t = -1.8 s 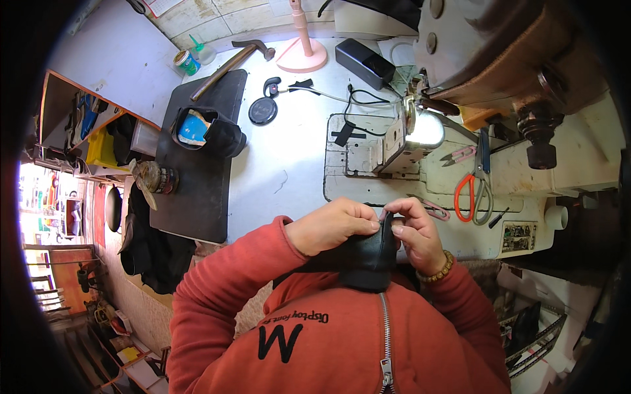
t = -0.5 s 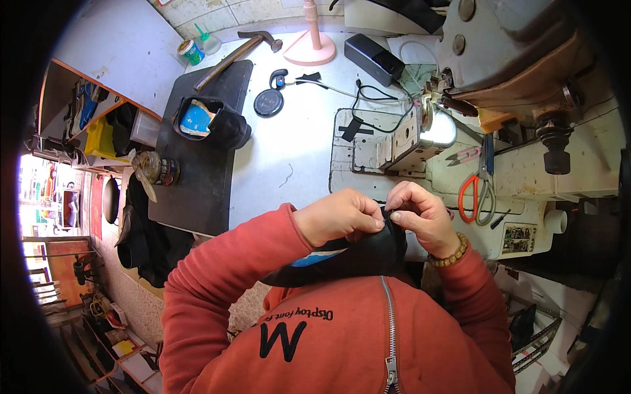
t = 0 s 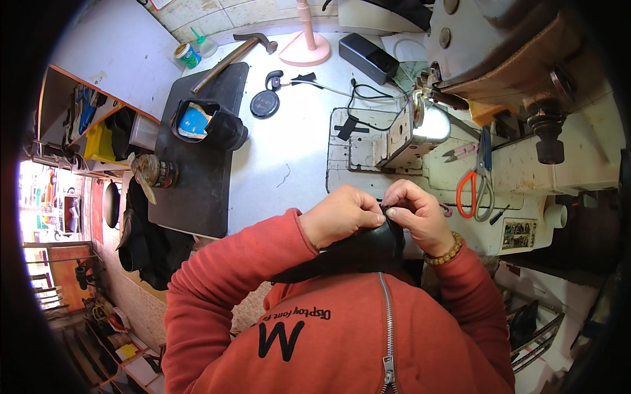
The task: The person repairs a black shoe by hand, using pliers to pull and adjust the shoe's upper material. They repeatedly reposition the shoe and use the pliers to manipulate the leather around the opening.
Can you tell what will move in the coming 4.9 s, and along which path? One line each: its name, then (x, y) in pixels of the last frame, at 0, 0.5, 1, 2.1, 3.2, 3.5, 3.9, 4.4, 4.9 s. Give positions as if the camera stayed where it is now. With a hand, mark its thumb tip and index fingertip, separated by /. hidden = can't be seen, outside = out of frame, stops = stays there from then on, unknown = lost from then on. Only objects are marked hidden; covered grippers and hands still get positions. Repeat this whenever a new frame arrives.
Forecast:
black leather shoe with blue insole: (347, 254) (352, 254) (362, 254) (365, 255) stops
left hand: (383, 219)/(379, 227) (381, 224)/(376, 231) (383, 224)/(380, 232) (381, 229)/(375, 239) (377, 231)/(370, 248) stops
right hand: (389, 215)/(389, 207) (386, 215)/(388, 210) (398, 217)/(402, 206) (391, 238)/(397, 229) (391, 236)/(395, 234) stops

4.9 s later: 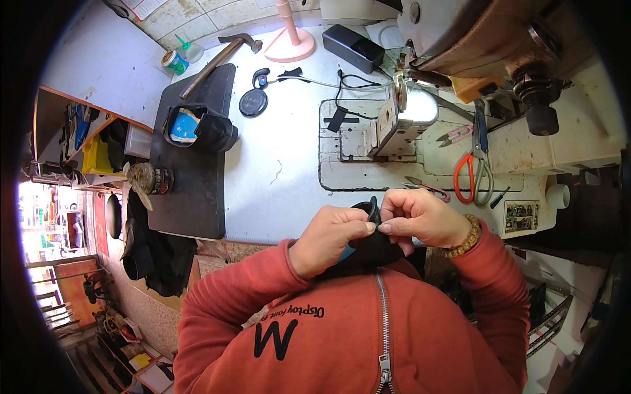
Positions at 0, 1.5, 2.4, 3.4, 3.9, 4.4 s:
black leather shoe with blue insole: (362, 251) (299, 184) (300, 184) (303, 182) (300, 182) (296, 184)
left hand: (369, 224)/(367, 241) (337, 244)/(337, 236) (336, 246)/(338, 239) (334, 235)/(335, 236) (336, 243)/(336, 240) (327, 243)/(330, 243)
right hand: (382, 227)/(391, 228) (354, 236)/(349, 220) (358, 244)/(349, 234) (362, 241)/(349, 223) (356, 243)/(347, 225) (354, 244)/(342, 235)

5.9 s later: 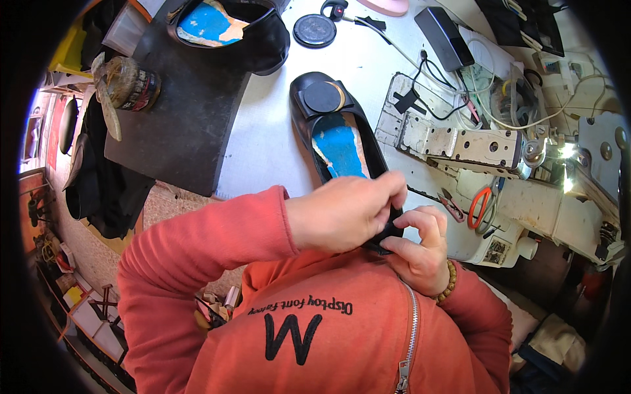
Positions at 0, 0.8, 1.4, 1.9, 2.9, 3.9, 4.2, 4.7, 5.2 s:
black leather shoe with blue insole: (341, 153) (341, 152) (341, 155) (343, 155) (343, 157) (344, 150) (354, 173) (423, 161) (480, 112)
left hand: (381, 217)/(394, 201) (374, 222)/(363, 213) (378, 237)/(373, 234) (389, 231)/(381, 232) (363, 242)/(368, 235) (362, 243)/(370, 237) (350, 202)/(324, 132) (405, 173)/(409, 159) (475, 142)/(448, 102)
right hand: (391, 252)/(387, 243) (387, 252)/(385, 246) (388, 251)/(388, 241) (391, 245)/(396, 236) (390, 247)/(391, 239) (383, 255)/(387, 244) (384, 253)/(390, 241) (457, 222)/(453, 217) (479, 186)/(478, 192)

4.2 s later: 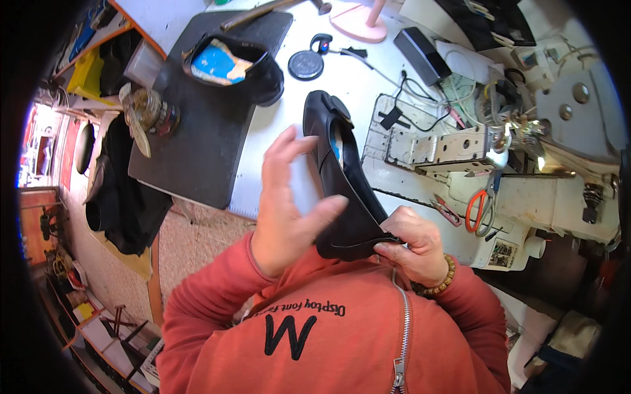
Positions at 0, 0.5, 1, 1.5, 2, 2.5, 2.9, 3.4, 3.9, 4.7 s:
black leather shoe with blue insole: (343, 182) (396, 164) (447, 115) (453, 138) (457, 134) (455, 130) (456, 132) (460, 135) (467, 129) (463, 144)
left hand: (338, 204)/(313, 148) (381, 175)/(390, 166) (442, 141)/(421, 112) (451, 117)/(437, 97) (463, 110)/(444, 83) (448, 134)/(440, 91) (445, 128)/(439, 83) (453, 115)/(447, 82) (461, 167)/(476, 145) (452, 161)/(470, 162)
right hand: (375, 251)/(380, 240) (435, 214)/(433, 211) (458, 182)/(460, 189) (462, 172)/(461, 183) (466, 162)/(459, 186) (470, 161)/(462, 179) (472, 161)/(463, 181) (476, 159)/(467, 180) (469, 161)/(461, 165) (475, 189)/(465, 176)

